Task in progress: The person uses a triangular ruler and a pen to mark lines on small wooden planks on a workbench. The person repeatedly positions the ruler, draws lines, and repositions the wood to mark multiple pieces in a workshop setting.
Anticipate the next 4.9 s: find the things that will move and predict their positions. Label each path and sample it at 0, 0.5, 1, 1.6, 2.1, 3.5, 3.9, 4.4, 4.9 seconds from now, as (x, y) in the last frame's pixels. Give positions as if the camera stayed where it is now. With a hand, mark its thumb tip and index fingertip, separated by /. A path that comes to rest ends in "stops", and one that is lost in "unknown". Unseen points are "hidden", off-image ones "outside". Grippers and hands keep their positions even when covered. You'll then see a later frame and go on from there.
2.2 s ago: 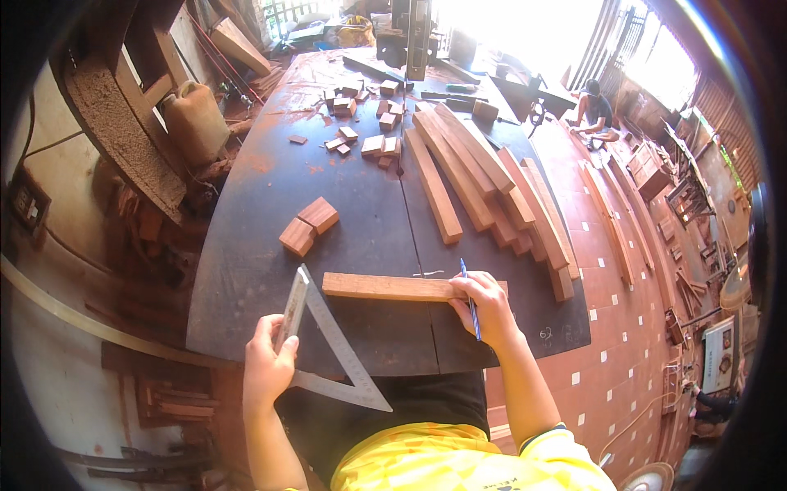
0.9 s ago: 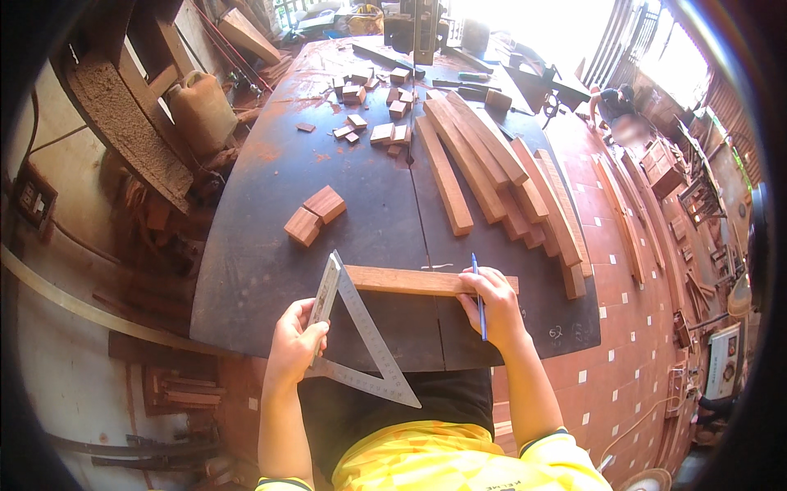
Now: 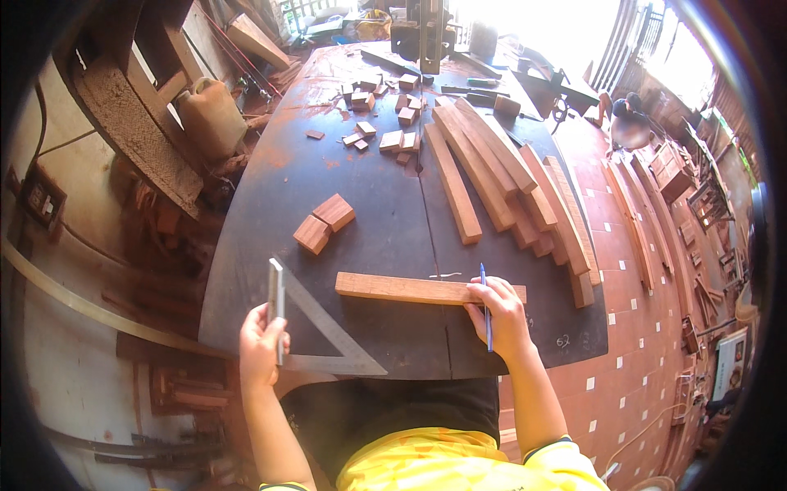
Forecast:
metal triangular ruler: (326, 323) (274, 345) (266, 341) (291, 314) (292, 296) (340, 321) (378, 333) (395, 332) (394, 326)
blue pen: (486, 307) (486, 308) (487, 309) (483, 310) (482, 307) (477, 312) (454, 349) (470, 322) (436, 269)
reddish wooden plank: (428, 291) (429, 291) (429, 291) (428, 294) (430, 291) (428, 291) (433, 293) (414, 317) (414, 317)
left hand: (281, 318)/(279, 305) (275, 313)/(289, 304) (285, 307)/(310, 294) (258, 290)/(249, 277) (261, 273)/(253, 262) (299, 298)/(288, 281) (338, 314)/(326, 295) (358, 312)/(347, 289) (360, 302)/(350, 278)
right hand: (470, 305)/(472, 288) (470, 305)/(472, 289) (471, 305)/(472, 291) (469, 308)/(471, 288) (468, 305)/(471, 284) (463, 309)/(465, 290) (439, 346)/(448, 340) (436, 312)/(439, 314) (408, 269)/(405, 267)

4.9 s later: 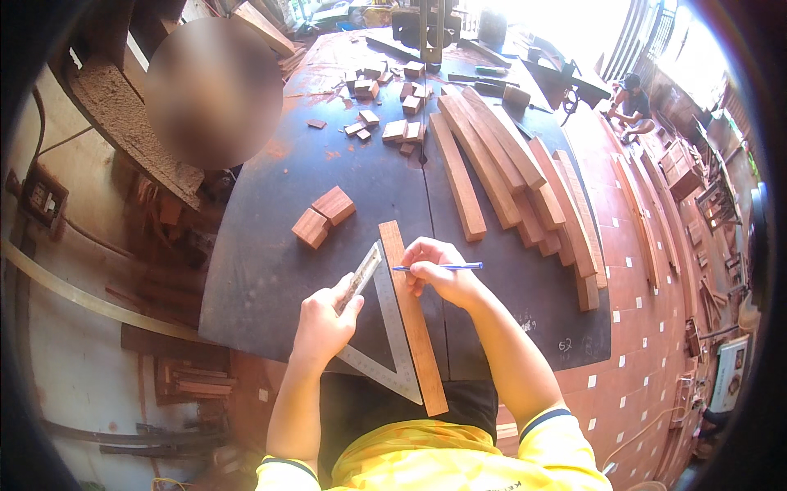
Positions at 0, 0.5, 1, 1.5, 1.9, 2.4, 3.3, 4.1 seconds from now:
blue pen: (438, 266) (442, 273) (444, 271) (440, 272) (438, 279) (441, 276) (436, 285) (436, 287)
right hand: (409, 266)/(406, 264) (404, 277)/(411, 272) (406, 277)/(416, 273) (404, 278)/(412, 277) (402, 286)/(411, 283) (404, 287)/(415, 286) (402, 295)/(412, 294) (404, 295)/(414, 295)

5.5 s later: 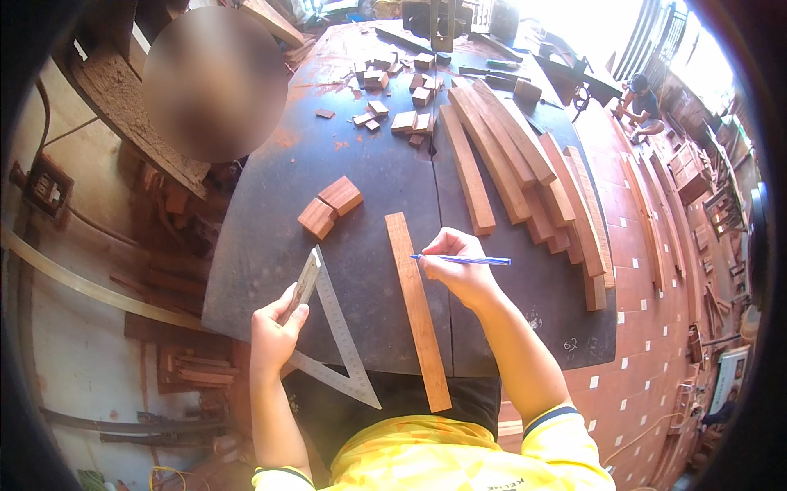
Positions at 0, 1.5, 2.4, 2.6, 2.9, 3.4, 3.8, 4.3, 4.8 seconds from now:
metal triangular ruler: (341, 329) (361, 343) (393, 338) (391, 337) (392, 337) (391, 337) (391, 336) (372, 340) (324, 351)
blue pen: (461, 259) (464, 309) (444, 308) (441, 309) (441, 309) (437, 312) (436, 315) (473, 286) (463, 298)
left hand: (304, 308)/(297, 286) (325, 324)/(314, 296) (355, 314)/(342, 289) (354, 314)/(343, 286) (355, 315)/(345, 287) (354, 315)/(345, 287) (355, 315)/(346, 287) (336, 318)/(326, 291) (286, 333)/(274, 311)
right hand: (418, 259)/(427, 256) (457, 311)/(443, 292) (410, 314)/(420, 310) (407, 315)/(419, 310) (402, 314)/(416, 311) (401, 313)/(414, 312) (404, 316)/(416, 316) (437, 284)/(439, 280) (436, 313)/(435, 288)

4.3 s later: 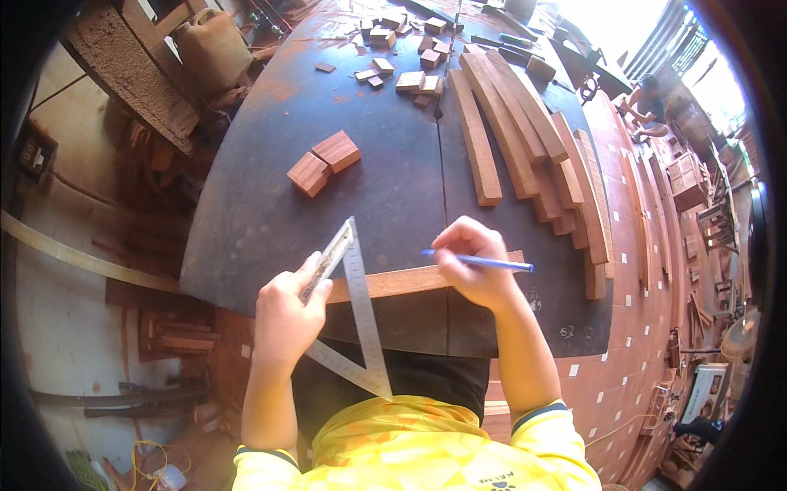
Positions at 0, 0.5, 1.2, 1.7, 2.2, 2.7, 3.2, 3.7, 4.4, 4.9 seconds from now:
metal triangular ruler: (363, 311) (310, 320) (337, 307) (369, 302) (376, 302) (384, 301) (382, 305) (382, 305) stops
blue pen: (477, 260) (464, 272) (457, 278) (445, 277) (430, 277) (432, 276) (431, 276) (430, 276) (459, 271) (441, 271)
reddish wooden plank: (416, 280) (414, 280) (398, 269) (401, 275) stops
left hand: (325, 284)/(315, 255) (269, 299)/(257, 274) (296, 288)/(282, 261) (331, 276)/(320, 247) (344, 270)/(336, 241) (350, 277)/(345, 245) (341, 286)/(342, 255) (335, 283)/(337, 256) (338, 285)/(343, 257) (341, 282)/(347, 256)
right hand: (438, 254)/(441, 250) (433, 286)/(435, 259) (419, 286)/(430, 259) (418, 263)/(421, 250) (406, 274)/(410, 249) (407, 276)/(409, 249) (407, 276)/(407, 250) (407, 275)/(406, 250) (415, 262)/(412, 244) (395, 263)/(414, 261)

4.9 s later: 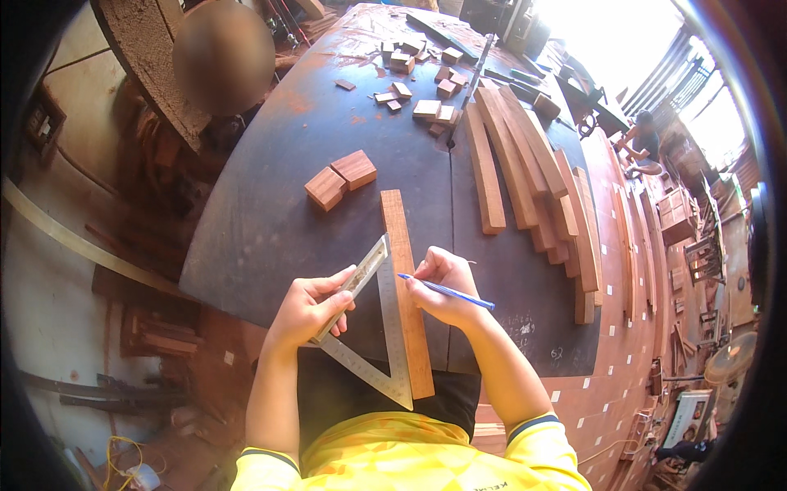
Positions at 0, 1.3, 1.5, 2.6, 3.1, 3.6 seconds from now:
metal triangular ruler: (392, 323) (394, 321) (394, 322) (391, 320) (378, 321) (370, 318)
blue pen: (446, 291) (439, 308) (439, 308) (454, 293) (436, 352) (416, 355)
reddish wooden plank: (408, 297) (408, 297) (408, 297) (408, 297) (405, 290) (399, 283)
left hand: (349, 296)/(355, 271) (351, 298)/(357, 273) (351, 298)/(356, 273) (348, 298)/(353, 271) (337, 292)/(343, 266) (331, 285)/(337, 259)
right hand: (403, 281)/(422, 281) (402, 294)/(414, 295) (401, 295)/(415, 294) (412, 280)/(419, 280) (411, 338)/(432, 316) (394, 352)/(417, 323)

